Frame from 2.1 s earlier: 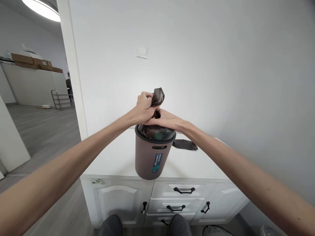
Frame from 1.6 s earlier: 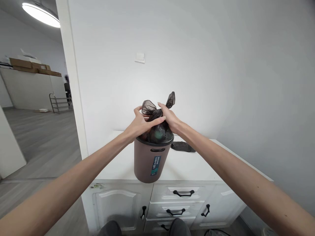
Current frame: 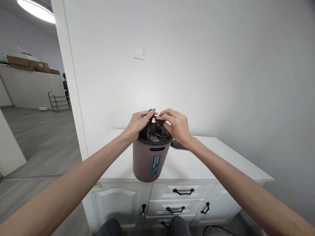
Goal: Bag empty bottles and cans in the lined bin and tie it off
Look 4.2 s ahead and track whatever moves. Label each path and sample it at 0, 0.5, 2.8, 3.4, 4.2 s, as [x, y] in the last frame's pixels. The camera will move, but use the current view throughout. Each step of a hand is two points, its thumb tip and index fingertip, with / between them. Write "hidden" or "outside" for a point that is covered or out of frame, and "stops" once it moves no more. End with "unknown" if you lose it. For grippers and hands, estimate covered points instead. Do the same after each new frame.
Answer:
mauve plastic waste bin: [150, 155] [150, 155] [154, 145] [152, 144] [154, 137]
filled black trash bag: [156, 130] [155, 134] [213, 153] [210, 155] [210, 155]
left hand: [157, 110]/[158, 115] [148, 115]/[148, 120] [155, 145]/[150, 135] [154, 146]/[151, 132] [147, 171]/[139, 149]
right hand: [164, 119]/[157, 122] [174, 137]/[171, 143] [209, 140]/[210, 145] [194, 162]/[200, 154] [170, 151]/[172, 146]

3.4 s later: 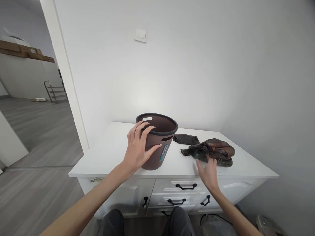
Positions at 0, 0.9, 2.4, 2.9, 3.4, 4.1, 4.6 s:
mauve plastic waste bin: [156, 141] [158, 132] stops
empty black bin liner: [186, 139] [186, 139] [179, 223] [172, 195] [160, 184] [152, 180] [159, 188]
left hand: [159, 143]/[155, 127] [149, 167]/[140, 144] [165, 214]/[164, 211] [148, 185]/[146, 180] [109, 159]/[106, 159] [147, 177]/[145, 176] [150, 184]/[146, 194]
right hand: [199, 159]/[205, 150] [172, 146]/[175, 140] [208, 196]/[192, 188] [197, 182]/[185, 179] [197, 171]/[186, 168] [179, 173]/[167, 178] [187, 177]/[176, 180]

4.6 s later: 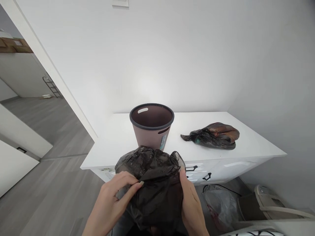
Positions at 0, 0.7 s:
empty black bin liner: [153, 185] [153, 166]
left hand: [142, 185]/[140, 192] [167, 181]/[163, 180]
right hand: [180, 172]/[170, 173] [181, 178]/[176, 175]

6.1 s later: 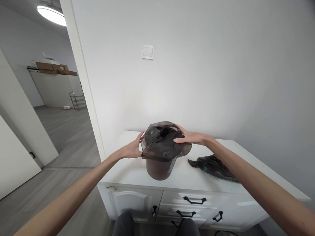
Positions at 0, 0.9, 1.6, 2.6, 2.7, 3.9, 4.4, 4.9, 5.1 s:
mauve plastic waste bin: [160, 164] [160, 164] [160, 164] [160, 164] [160, 157] [202, 140] [207, 138] stops
empty black bin liner: [164, 140] [168, 144] [164, 151] [161, 153] [160, 153] [205, 134] [208, 133] stops
left hand: [151, 156]/[146, 129] [150, 151]/[147, 145] [160, 180]/[165, 185] [132, 166]/[130, 158] [131, 164]/[129, 157] [133, 165]/[130, 158] [134, 164]/[130, 158] stops
right hand: [174, 141]/[171, 125] [196, 143]/[186, 130] [191, 164]/[181, 160] [179, 161]/[174, 148] [174, 157]/[171, 148] [206, 132]/[211, 131] [193, 153]/[196, 148] [184, 163]/[183, 165] [184, 163]/[183, 165]

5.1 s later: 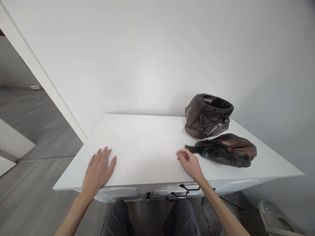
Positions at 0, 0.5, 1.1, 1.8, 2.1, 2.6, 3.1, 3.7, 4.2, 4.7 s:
filled black trash bag: [227, 150] [227, 150] [227, 150] [230, 150] [217, 149] [174, 148] [170, 146] [162, 143] [164, 145] [161, 149]
left hand: [115, 159]/[111, 151] [115, 159]/[111, 151] [114, 160]/[110, 151] [115, 159]/[111, 151] [114, 160]/[111, 152] [121, 168]/[125, 161] [161, 156]/[165, 155] [143, 143]/[138, 135] [146, 141]/[148, 140] [135, 152]/[129, 140]
right hand: [179, 154]/[178, 154] [179, 153]/[178, 153] [180, 153]/[180, 152] [199, 153]/[206, 148] [191, 154]/[192, 152] [162, 168]/[163, 167] [166, 166]/[168, 164] [170, 163]/[173, 161] [175, 157]/[174, 161] [178, 156]/[179, 162]

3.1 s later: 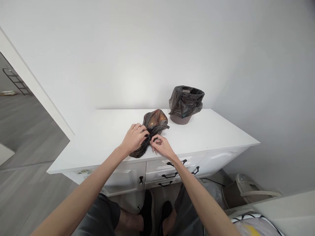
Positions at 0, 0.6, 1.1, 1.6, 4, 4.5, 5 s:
filled black trash bag: [153, 127] [146, 125] [147, 127] [144, 128] [141, 134] [142, 132] [140, 132]
left hand: [146, 136]/[149, 135] [130, 127]/[125, 122] [131, 124]/[134, 124] [121, 131]/[116, 121] [93, 107]/[84, 107] [136, 147]/[140, 144] [128, 139]/[123, 138]
right hand: [150, 142]/[152, 142] [152, 140]/[156, 140] [157, 134]/[157, 140] [159, 134]/[161, 140] [156, 138]/[157, 142] stops

